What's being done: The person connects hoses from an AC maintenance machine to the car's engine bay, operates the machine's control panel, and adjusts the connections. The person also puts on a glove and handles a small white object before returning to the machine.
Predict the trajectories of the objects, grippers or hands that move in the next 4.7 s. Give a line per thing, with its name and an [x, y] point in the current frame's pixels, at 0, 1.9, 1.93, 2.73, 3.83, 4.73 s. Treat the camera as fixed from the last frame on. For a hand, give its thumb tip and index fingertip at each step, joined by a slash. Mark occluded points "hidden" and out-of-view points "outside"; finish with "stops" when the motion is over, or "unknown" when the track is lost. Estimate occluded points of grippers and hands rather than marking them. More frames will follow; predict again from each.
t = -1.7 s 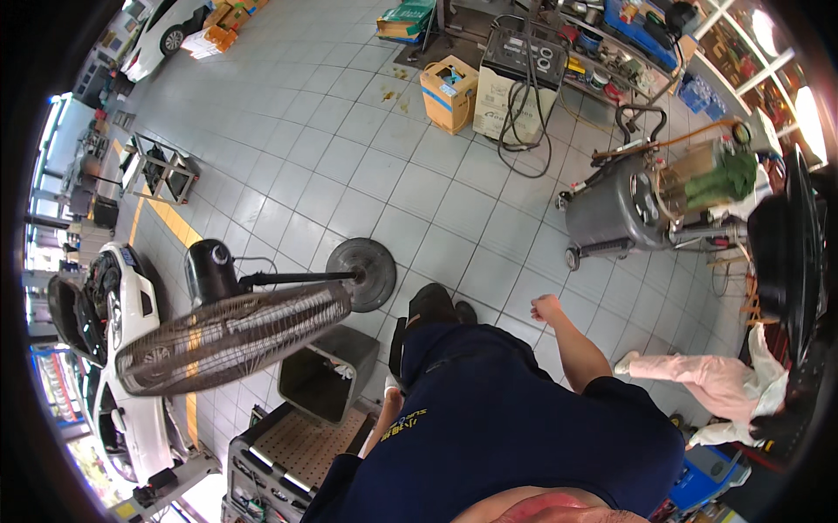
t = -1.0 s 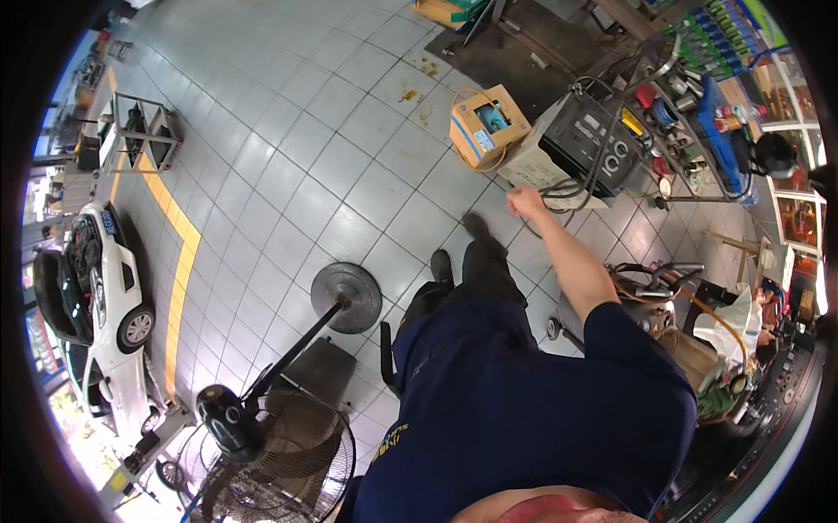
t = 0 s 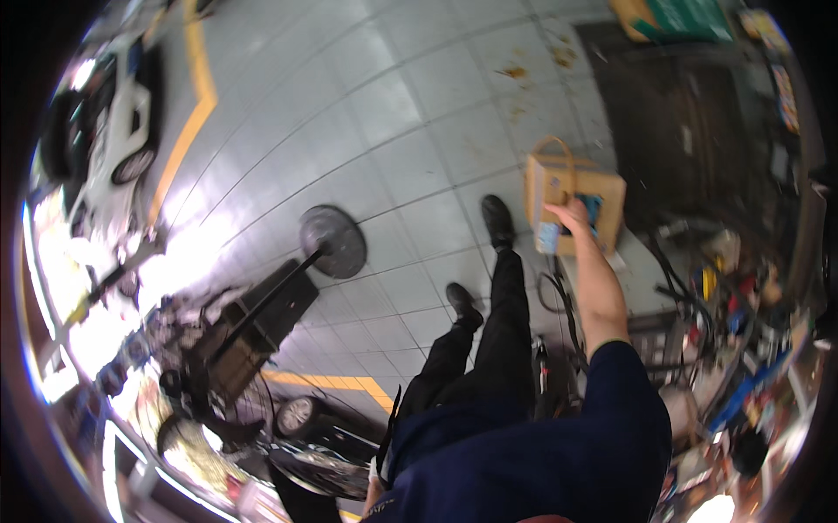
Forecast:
cardboard box with blue refrigerant cylinder: [576, 207] [330, 411] [329, 414] [381, 460] [446, 493] [472, 499]
yellow charging hose: [550, 139] [354, 424] [354, 427] [401, 472] [467, 497] [483, 498]
left hand: [387, 455]/[394, 453] [454, 445]/[454, 437] [456, 444]/[455, 437] [467, 480]/[466, 473] [527, 498]/[526, 493] [534, 494]/[533, 491]
right hand: [543, 206]/[558, 198] [348, 431]/[345, 411] [350, 435]/[346, 415] [389, 469]/[382, 456] [460, 496]/[454, 488] [484, 501]/[478, 497]

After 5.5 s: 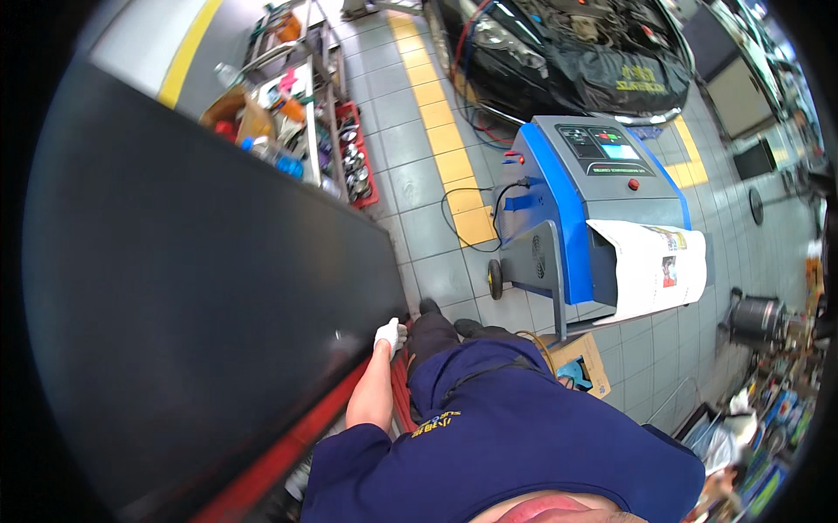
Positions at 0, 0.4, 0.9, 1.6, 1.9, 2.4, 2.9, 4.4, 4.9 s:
cardboard box with blue refrigerant cylinder: [576, 367] [533, 336] [484, 263] [437, 185] [427, 206] [423, 255] [433, 262] [440, 256] [440, 256]
yellow charging hose: [532, 336] [511, 299] [493, 226] [484, 221] [461, 236] [455, 285] [461, 287] [476, 280] [457, 226]
left hand: [396, 317]/[407, 327] [386, 228]/[394, 242] [401, 134]/[400, 150] [523, 91]/[523, 95] [546, 163]/[564, 166] [552, 150]/[569, 150] [557, 143]/[577, 142] [553, 146]/[575, 146] [553, 149]/[572, 148]
right hand: [543, 358]/[555, 372] [504, 331]/[510, 356] [461, 257]/[454, 287] [446, 213]/[432, 215] [434, 219]/[415, 221] [434, 261]/[409, 256] [442, 261]/[431, 255] [445, 274]/[455, 280] [432, 192]/[429, 195]

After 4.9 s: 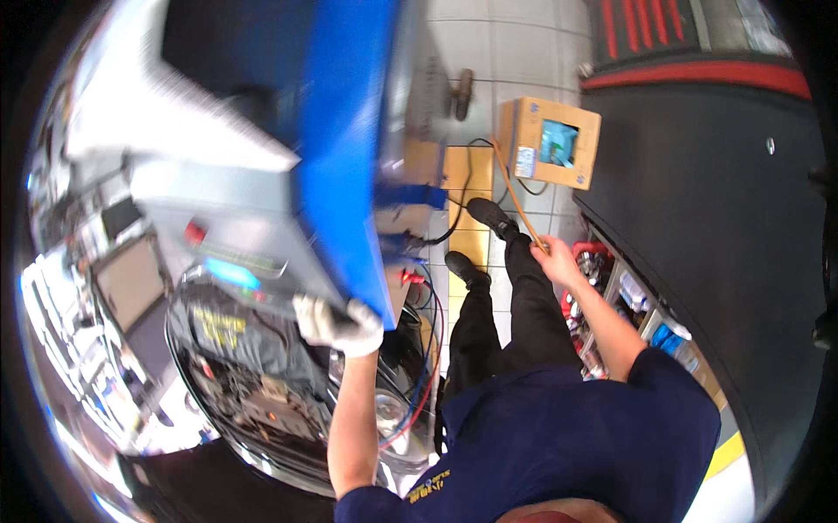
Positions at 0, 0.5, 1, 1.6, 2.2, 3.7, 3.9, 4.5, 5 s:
yellow charging hose: [511, 190] [484, 334] [441, 427] [376, 378] [363, 315] [357, 327] stops
left hand: [350, 301]/[316, 300] [367, 289]/[333, 283] [431, 417]/[453, 407] [357, 368]/[375, 353] [378, 247]/[387, 239] [381, 259]/[391, 250] [381, 251]/[393, 237] [394, 242]/[405, 235] [372, 259]/[386, 248]
right hand: [532, 248]/[535, 245] [527, 349]/[532, 333] [416, 441]/[426, 432] [306, 358]/[344, 372] [289, 233]/[314, 245] [292, 242]/[305, 250] stops

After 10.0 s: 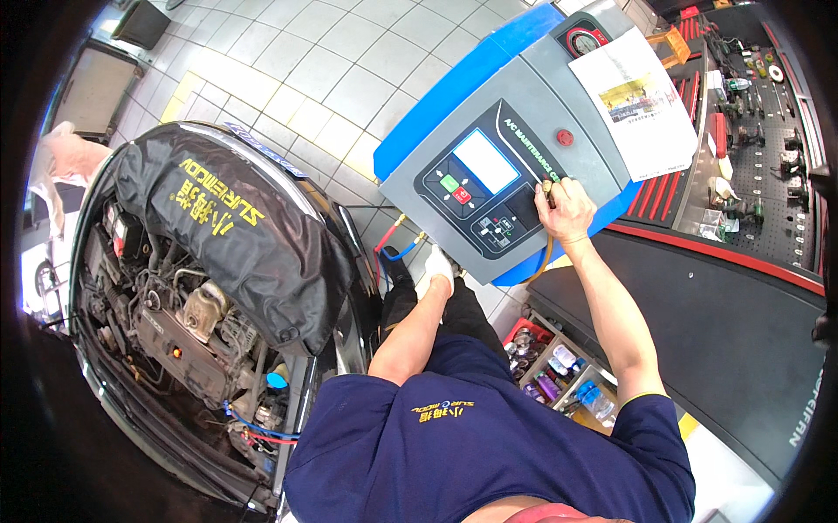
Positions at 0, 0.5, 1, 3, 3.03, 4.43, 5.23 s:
yellow charging hose: [545, 263] [544, 262] [543, 265] [545, 261] [546, 261] [533, 276] [540, 265]
left hand: [436, 243]/[451, 248] [438, 246]/[433, 248] [440, 248]/[435, 247] [392, 266]/[394, 266] [364, 287]/[366, 288] [440, 244]/[435, 245] [435, 240]/[447, 250]
right hand: [540, 186]/[552, 197] [539, 183]/[552, 196] [540, 183]/[551, 191] [549, 169]/[564, 174] [549, 168]/[564, 173] [543, 182]/[553, 192] [538, 185]/[550, 196]

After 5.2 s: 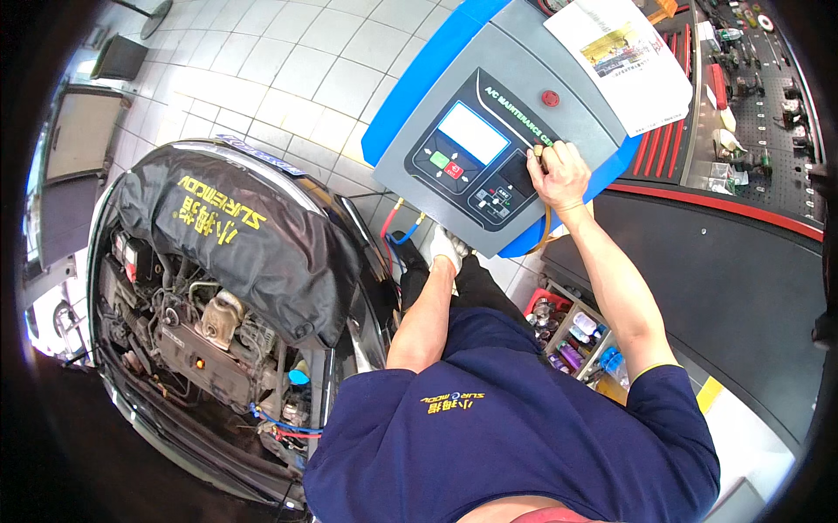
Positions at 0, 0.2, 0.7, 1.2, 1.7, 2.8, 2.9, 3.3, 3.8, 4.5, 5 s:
yellow charging hose: [546, 233] [546, 232] [546, 232] [547, 231] [546, 233] [549, 241] [549, 243] [549, 240] [470, 240] [471, 246] [469, 248]
left hand: [439, 219]/[452, 228] [436, 222]/[449, 226] [436, 218]/[454, 225] [434, 219]/[449, 223] [433, 235]/[439, 248] [539, 32]/[531, 30] [535, 29]/[528, 26] [336, 168]/[326, 170] [309, 259]/[281, 255] [305, 271]/[285, 258] [304, 269]/[284, 258]

